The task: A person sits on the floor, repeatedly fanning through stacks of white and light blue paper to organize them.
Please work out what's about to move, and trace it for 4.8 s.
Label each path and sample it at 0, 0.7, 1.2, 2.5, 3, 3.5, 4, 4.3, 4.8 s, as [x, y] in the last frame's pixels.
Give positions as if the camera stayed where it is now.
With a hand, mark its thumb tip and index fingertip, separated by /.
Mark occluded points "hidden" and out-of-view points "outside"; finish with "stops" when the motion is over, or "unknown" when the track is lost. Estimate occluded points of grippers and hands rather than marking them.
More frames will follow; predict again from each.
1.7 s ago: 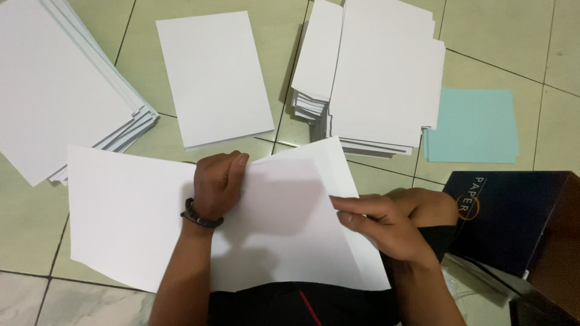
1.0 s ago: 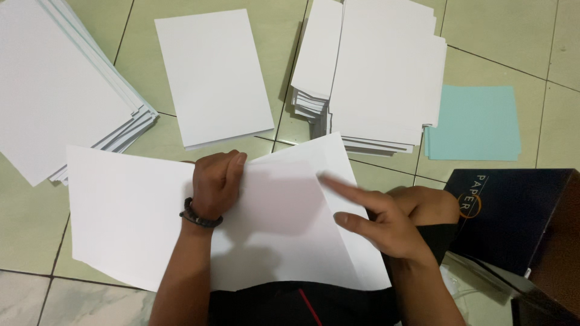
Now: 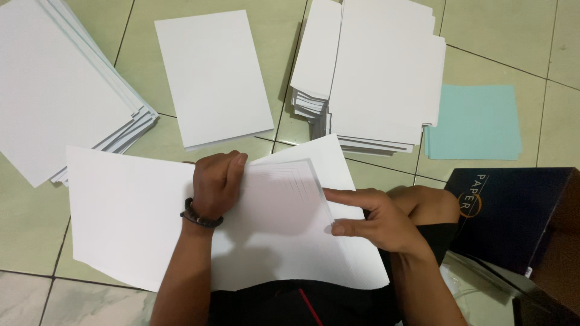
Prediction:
large sheaf of white paper: [222, 222] [221, 223] [219, 222] [218, 221] [206, 223] [206, 224] [227, 233] [215, 229] [214, 219]
thin batch of white sheets: hidden hidden hidden hidden [314, 163] [318, 161] [305, 175] [377, 106] [376, 67]
left hand: [236, 153]/[239, 178] [237, 154]/[239, 178] [237, 155]/[241, 177] [237, 155]/[242, 178] [255, 150]/[252, 153] [266, 157]/[251, 169] [242, 166]/[232, 189] [241, 161]/[233, 183] [249, 161]/[239, 179]
right hand: [338, 230]/[327, 194] [335, 231]/[325, 194] [336, 221]/[324, 191] [336, 222]/[327, 189] [332, 200]/[309, 183] [326, 202]/[352, 148] [342, 196]/[341, 189] [445, 126]/[443, 111] [431, 85]/[432, 82]

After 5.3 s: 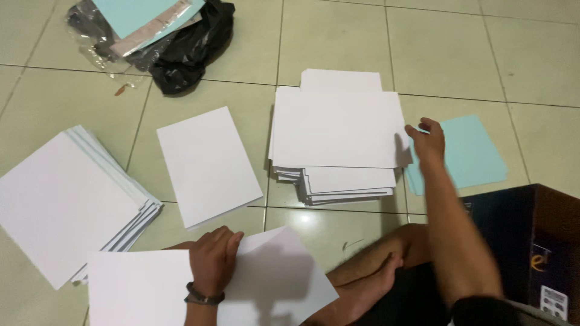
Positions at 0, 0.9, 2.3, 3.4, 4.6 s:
large sheaf of white paper: [210, 292] [209, 304] [221, 282] [202, 288] [202, 288]
left hand: [237, 232]/[230, 250] [239, 224]/[229, 251] [238, 204]/[230, 228] [227, 221]/[216, 241] [228, 221]/[217, 241]
right hand: [399, 132]/[414, 124] [333, 182]/[331, 168] [337, 253]/[321, 248] [309, 287]/[308, 232] [315, 297]/[304, 273]

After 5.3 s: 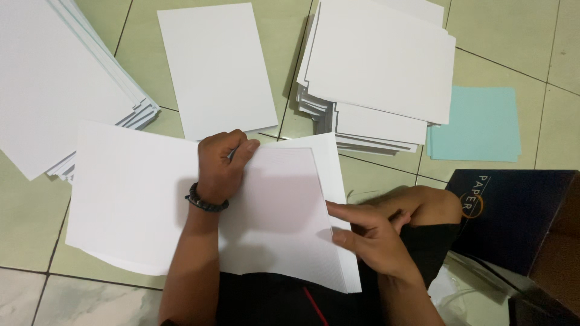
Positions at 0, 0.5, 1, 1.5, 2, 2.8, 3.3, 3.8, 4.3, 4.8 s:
left hand: [253, 140]/[235, 159] [255, 140]/[236, 159] [252, 139]/[234, 158] [254, 139]/[236, 158] [255, 140]/[236, 159] [256, 140]/[235, 159] [255, 136]/[244, 158] stops
right hand: [332, 233]/[324, 205] [335, 223]/[326, 201] [330, 225]/[329, 191] [327, 226]/[324, 199] [323, 230]/[319, 200] [319, 228]/[315, 195] [323, 222]/[314, 194] [319, 217]/[323, 172] [321, 218]/[320, 182] [316, 225]/[313, 188]

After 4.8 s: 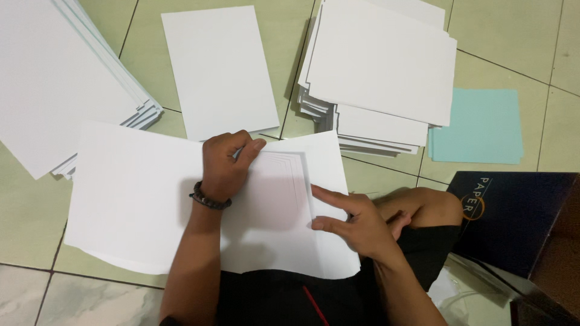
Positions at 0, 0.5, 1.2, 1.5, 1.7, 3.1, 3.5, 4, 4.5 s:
large sheaf of white paper: [212, 205] [212, 205] [212, 205] [207, 203] [206, 202] [227, 220] [212, 205] [208, 201] [207, 210]
thin batch of white sheets: hidden hidden hidden [326, 186] [325, 174] [327, 199] [445, 38] [410, 66] [403, 66]
left hand: [257, 136]/[249, 159] [258, 137]/[249, 159] [256, 136]/[251, 159] [259, 137]/[252, 156] [262, 133]/[257, 152] [264, 144]/[251, 166] [261, 140]/[243, 163] [261, 142]/[244, 162] [268, 141]/[249, 161]
right hand: [317, 225]/[313, 189] [317, 217]/[309, 189] [315, 222]/[311, 188] [317, 211]/[316, 178] [322, 205]/[313, 190] [368, 204]/[367, 194] [429, 113]/[428, 106] [401, 105]/[389, 112] [333, 185]/[307, 182]

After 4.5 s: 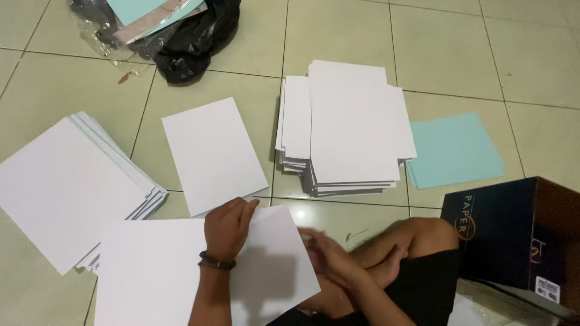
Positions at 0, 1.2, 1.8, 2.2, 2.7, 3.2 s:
large sheaf of white paper: [207, 273] [240, 242] [241, 229] [233, 239] stops
left hand: [252, 202]/[239, 222] [251, 173]/[236, 201] [246, 160]/[233, 191] [234, 168]/[229, 199] [228, 170]/[223, 201] [224, 171]/[223, 204]
right hand: [316, 230]/[295, 232] [288, 268]/[289, 259] [297, 248]/[300, 242] [304, 244]/[299, 236] [298, 245]/[296, 242] [291, 248]/[296, 238]

